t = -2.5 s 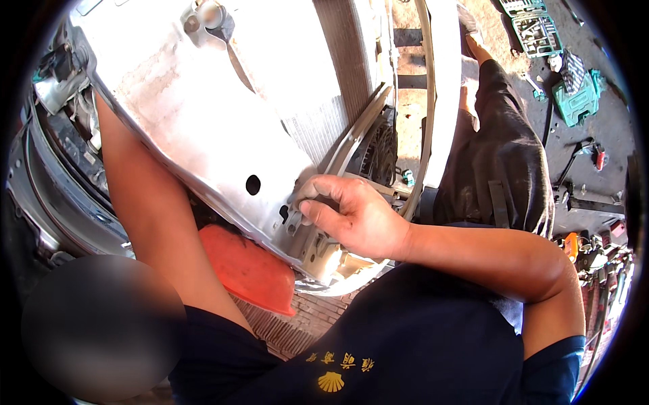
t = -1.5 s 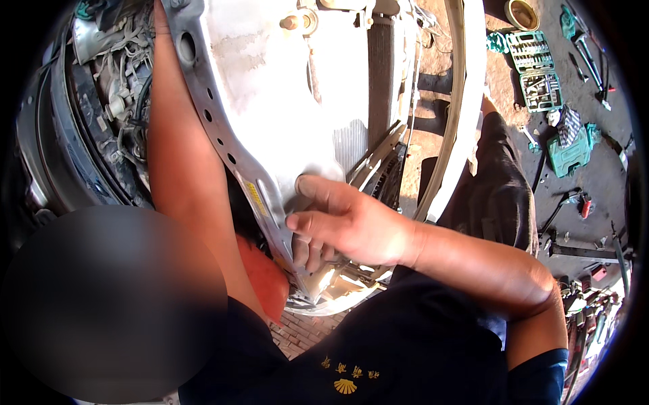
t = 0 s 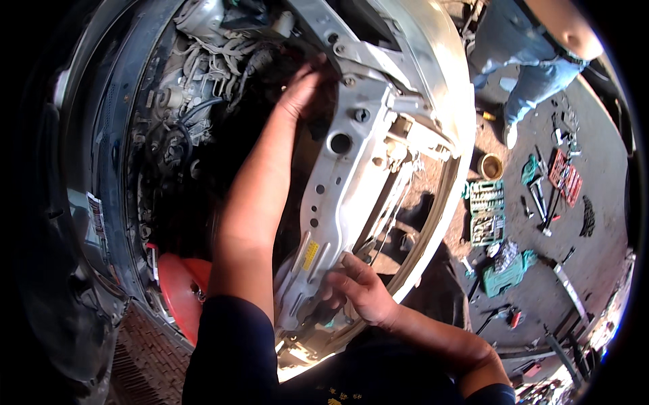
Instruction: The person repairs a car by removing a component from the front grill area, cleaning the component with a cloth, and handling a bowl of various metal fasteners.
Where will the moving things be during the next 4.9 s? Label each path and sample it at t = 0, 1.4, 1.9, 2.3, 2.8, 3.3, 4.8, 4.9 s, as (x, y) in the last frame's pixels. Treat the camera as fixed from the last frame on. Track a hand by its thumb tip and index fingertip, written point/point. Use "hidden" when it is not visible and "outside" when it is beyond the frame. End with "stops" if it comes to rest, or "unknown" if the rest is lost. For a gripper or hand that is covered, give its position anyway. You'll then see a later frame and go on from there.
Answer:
left hand: (333, 66)/(336, 59) (378, 57)/(387, 57) (380, 57)/(385, 49) (382, 53)/(392, 48) (376, 41)/(386, 45) unknown
right hand: (332, 275)/(324, 268) (338, 285)/(326, 274) (340, 290)/(328, 277) (339, 291)/(329, 280) (337, 290)/(326, 277) (330, 280)/(315, 268) stops

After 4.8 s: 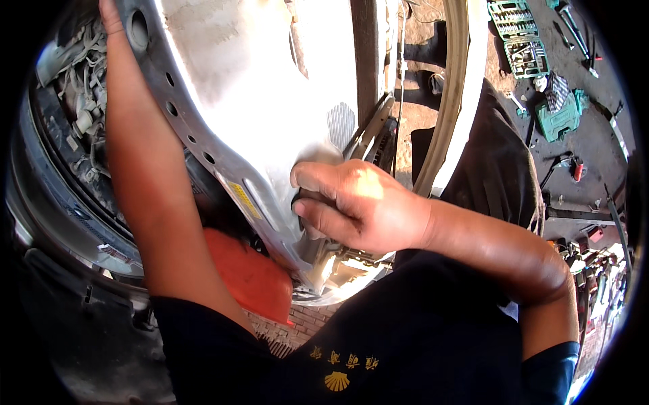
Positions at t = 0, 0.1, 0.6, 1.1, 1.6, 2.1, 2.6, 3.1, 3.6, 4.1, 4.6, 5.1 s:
metal hood latch: (312, 238) (314, 240) (327, 212) (332, 201) (333, 204) (325, 203) (318, 202) (311, 202) (329, 230) (362, 263) (336, 199) (353, 189)
thin hood release cable: hidden hidden hidden hidden hidden (286, 183) (283, 184) (281, 186) (306, 183) (317, 216) hidden hidden
right hand: (306, 210)/(310, 200) (306, 210)/(299, 187) (327, 225)/(306, 181) (330, 216)/(317, 177) (326, 214)/(314, 174) (322, 208)/(299, 171) (301, 200)/(309, 196) (292, 202)/(298, 193) (334, 190)/(340, 187) (369, 259)/(374, 244) (329, 184)/(340, 186) (328, 178)/(331, 179)

